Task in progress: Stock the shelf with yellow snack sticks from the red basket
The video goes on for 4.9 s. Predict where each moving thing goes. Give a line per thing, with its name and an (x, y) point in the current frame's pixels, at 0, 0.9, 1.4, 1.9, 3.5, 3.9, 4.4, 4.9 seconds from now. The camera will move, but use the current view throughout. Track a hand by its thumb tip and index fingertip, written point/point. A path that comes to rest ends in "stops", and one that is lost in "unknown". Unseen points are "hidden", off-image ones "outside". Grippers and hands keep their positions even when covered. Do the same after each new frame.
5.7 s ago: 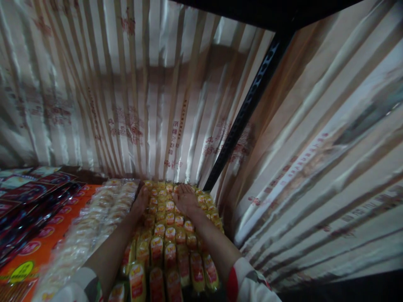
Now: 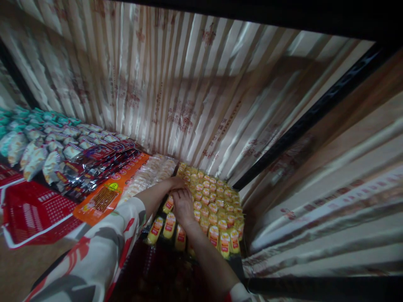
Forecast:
right hand: (175, 198)/(171, 194) (160, 209)/(159, 207) (162, 208)/(162, 203) (168, 204)/(162, 199) (185, 231)/(182, 223) (183, 239)/(179, 231) (184, 222)/(181, 211) (181, 221)/(179, 210)

